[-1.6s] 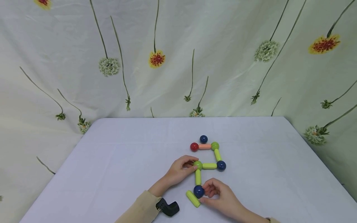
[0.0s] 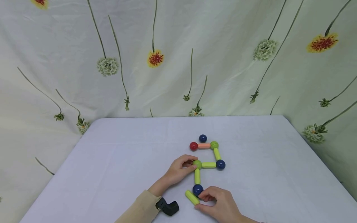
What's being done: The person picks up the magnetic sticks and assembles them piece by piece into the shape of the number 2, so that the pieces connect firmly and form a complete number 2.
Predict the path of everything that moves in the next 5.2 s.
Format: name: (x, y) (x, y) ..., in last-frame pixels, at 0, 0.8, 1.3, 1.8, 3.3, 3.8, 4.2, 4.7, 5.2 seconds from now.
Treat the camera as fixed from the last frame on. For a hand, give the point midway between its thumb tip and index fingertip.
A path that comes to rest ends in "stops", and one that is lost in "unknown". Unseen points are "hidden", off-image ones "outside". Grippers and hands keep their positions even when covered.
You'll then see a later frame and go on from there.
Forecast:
lime green magnetic stick: (192, 198) (192, 198) (191, 198) (192, 201) (211, 193) (212, 191) stops
right hand: (189, 201) (189, 202) (189, 202) (190, 202) (210, 191) (210, 189) stops

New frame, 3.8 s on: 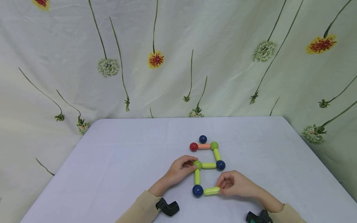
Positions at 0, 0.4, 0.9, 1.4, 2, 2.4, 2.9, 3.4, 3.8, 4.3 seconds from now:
right hand: (211, 189) (211, 188) (210, 188) (210, 187) (210, 187) (210, 187) (211, 182) (212, 158) (207, 142) (201, 135)

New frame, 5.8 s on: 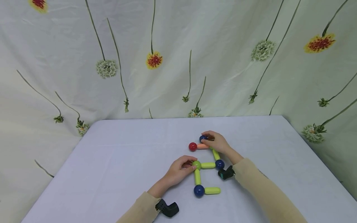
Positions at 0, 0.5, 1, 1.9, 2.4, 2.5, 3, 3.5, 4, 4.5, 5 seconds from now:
dark blue magnetic ball: (203, 139) (205, 139) (211, 137) (216, 162) (220, 177) (220, 179) (223, 184) stops
left hand: (190, 163) (189, 163) (189, 161) (188, 161) (188, 162) (188, 162) (189, 161) (189, 161) (187, 162) (192, 176) (195, 186)
right hand: (195, 137) (197, 136) (203, 135) (208, 160) (211, 176) (211, 178) (213, 184) stops

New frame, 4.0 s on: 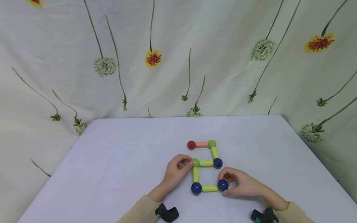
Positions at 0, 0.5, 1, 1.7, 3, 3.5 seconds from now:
left hand: (186, 161) (191, 175) (194, 185) (194, 186) (192, 181) (192, 181)

